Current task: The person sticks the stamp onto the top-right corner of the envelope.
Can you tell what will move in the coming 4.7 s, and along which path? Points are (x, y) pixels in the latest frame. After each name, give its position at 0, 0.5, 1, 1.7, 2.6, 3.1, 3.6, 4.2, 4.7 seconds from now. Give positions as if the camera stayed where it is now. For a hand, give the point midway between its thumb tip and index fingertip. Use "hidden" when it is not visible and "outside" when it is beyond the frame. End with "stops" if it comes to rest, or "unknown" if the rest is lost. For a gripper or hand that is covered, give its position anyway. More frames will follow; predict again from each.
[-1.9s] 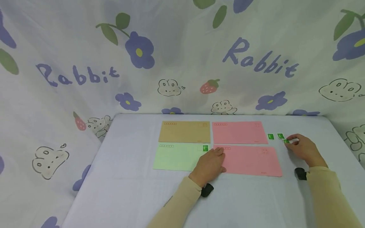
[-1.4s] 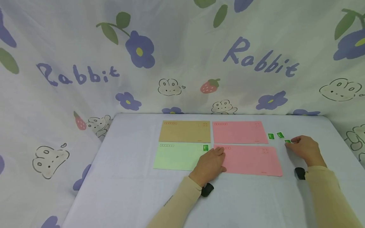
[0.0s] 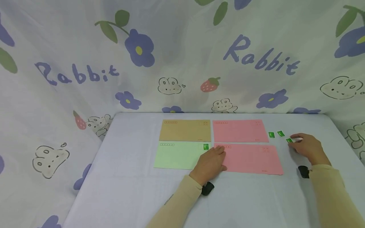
green postage stamp: (290, 141) (290, 140) (291, 140) (290, 138) (292, 139) (292, 141) (290, 142) (286, 144) (282, 145)
right hand: (288, 142) (287, 142) (287, 142) (291, 141) (292, 143) (291, 144) (289, 144) (285, 145) (282, 146)

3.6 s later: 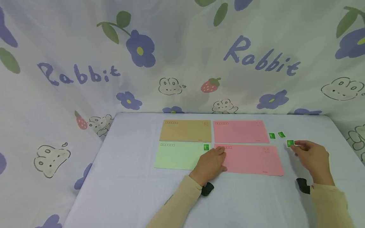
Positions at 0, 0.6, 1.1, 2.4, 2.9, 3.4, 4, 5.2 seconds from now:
green postage stamp: (290, 143) (286, 145) (282, 146) (271, 148) (267, 149) stops
right hand: (290, 145) (285, 146) (282, 147) (270, 150) (267, 151) stops

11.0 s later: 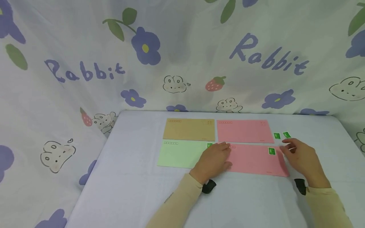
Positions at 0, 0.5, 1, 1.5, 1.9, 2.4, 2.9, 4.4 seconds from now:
left hand: (225, 158) (216, 148) (206, 141) (192, 134) (185, 131) (176, 129) (170, 127) (169, 129)
right hand: (278, 145) (280, 141) (281, 140) (284, 135) (284, 133) (284, 130) (287, 128) (283, 133)

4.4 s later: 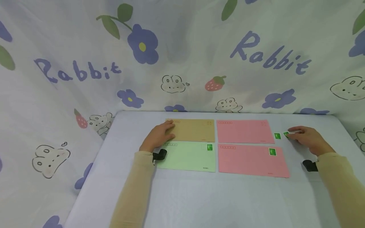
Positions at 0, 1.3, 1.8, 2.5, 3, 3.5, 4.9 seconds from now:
right hand: (284, 133) (285, 134) (284, 133) (287, 134) (288, 133) (289, 132) (292, 132)

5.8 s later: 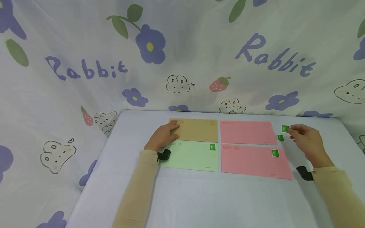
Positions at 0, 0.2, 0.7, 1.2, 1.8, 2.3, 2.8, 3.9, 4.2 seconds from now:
green postage stamp: (285, 129) (283, 128) (276, 128) (270, 127) (263, 126) (256, 126) (247, 124) (234, 123) (231, 123)
right hand: (285, 128) (283, 127) (276, 127) (271, 126) (262, 126) (254, 125) (245, 124) (231, 123) (229, 123)

